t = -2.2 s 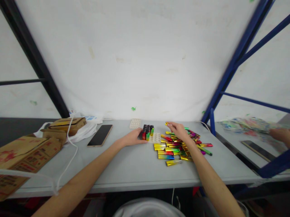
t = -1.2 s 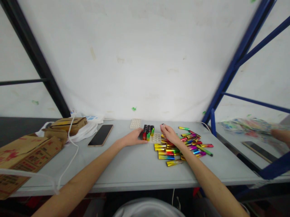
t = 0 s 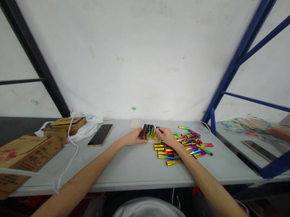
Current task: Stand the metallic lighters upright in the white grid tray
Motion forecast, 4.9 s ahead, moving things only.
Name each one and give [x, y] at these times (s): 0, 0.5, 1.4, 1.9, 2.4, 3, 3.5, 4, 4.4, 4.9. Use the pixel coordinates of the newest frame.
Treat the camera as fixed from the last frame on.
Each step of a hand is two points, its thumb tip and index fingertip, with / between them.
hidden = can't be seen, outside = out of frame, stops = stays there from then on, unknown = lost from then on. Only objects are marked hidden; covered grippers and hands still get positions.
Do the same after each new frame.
green and gold metallic lighter: [174, 134] [174, 134] [172, 133] [170, 130] [167, 126] [164, 129] [164, 130] [164, 130] [158, 130] [153, 135]
right hand: [154, 129]/[159, 136] [153, 133]/[155, 135] [165, 130]/[165, 132] [171, 131]/[170, 130] [165, 123]/[168, 129] [157, 126]/[164, 133] [158, 127]/[163, 134] [159, 128]/[163, 134] [156, 128]/[159, 133] [151, 134]/[155, 138]

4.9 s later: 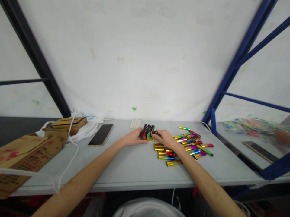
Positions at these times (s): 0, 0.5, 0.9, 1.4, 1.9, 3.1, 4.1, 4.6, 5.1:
green and gold metallic lighter: [184, 128] [184, 128] [182, 128] [171, 120] [163, 127] [159, 132] [154, 138] [153, 136] [153, 135]
right hand: [152, 134]/[155, 138] [162, 126]/[163, 131] [185, 129]/[182, 129] [171, 119]/[170, 120] [161, 122]/[159, 127] [158, 124]/[160, 135] [155, 132]/[156, 135] [156, 132]/[154, 132] [156, 133]/[154, 133]

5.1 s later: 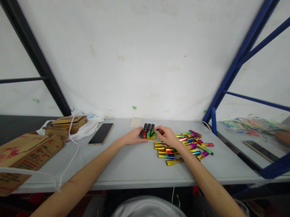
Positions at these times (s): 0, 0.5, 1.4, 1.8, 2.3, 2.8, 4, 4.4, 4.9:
red and gold metallic lighter: [167, 137] [167, 137] [167, 137] [167, 136] [168, 128] [169, 125] [160, 129] [157, 130] [157, 130]
right hand: [156, 132]/[155, 132] [155, 134]/[152, 132] [173, 132]/[174, 132] [166, 137]/[167, 137] [167, 125]/[168, 129] [165, 123]/[166, 129] [158, 128]/[160, 133] [157, 132]/[158, 134] [161, 132]/[160, 131]

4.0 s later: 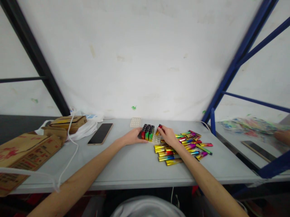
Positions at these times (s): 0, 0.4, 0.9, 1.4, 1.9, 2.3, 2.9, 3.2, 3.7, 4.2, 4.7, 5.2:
red and gold metallic lighter: hidden hidden [166, 141] [165, 141] [168, 128] [168, 130] [166, 129] [165, 130] [160, 133] [158, 133] [155, 134] [155, 134]
right hand: [158, 128]/[159, 133] [156, 132]/[157, 134] [161, 132]/[159, 131] [165, 141]/[166, 142] [166, 126]/[166, 128] [164, 125]/[165, 131] [160, 127]/[166, 134] [161, 128]/[165, 134] [156, 131]/[160, 136] [157, 133]/[159, 135] [159, 130]/[162, 133] [192, 137]/[188, 135]

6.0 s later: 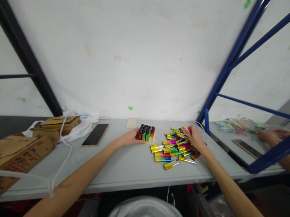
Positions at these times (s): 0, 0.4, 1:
magenta and gold metallic lighter: [187, 131] [172, 119] [159, 129]
right hand: [184, 129]/[186, 130] [169, 118]/[170, 120] [158, 122]/[159, 131]

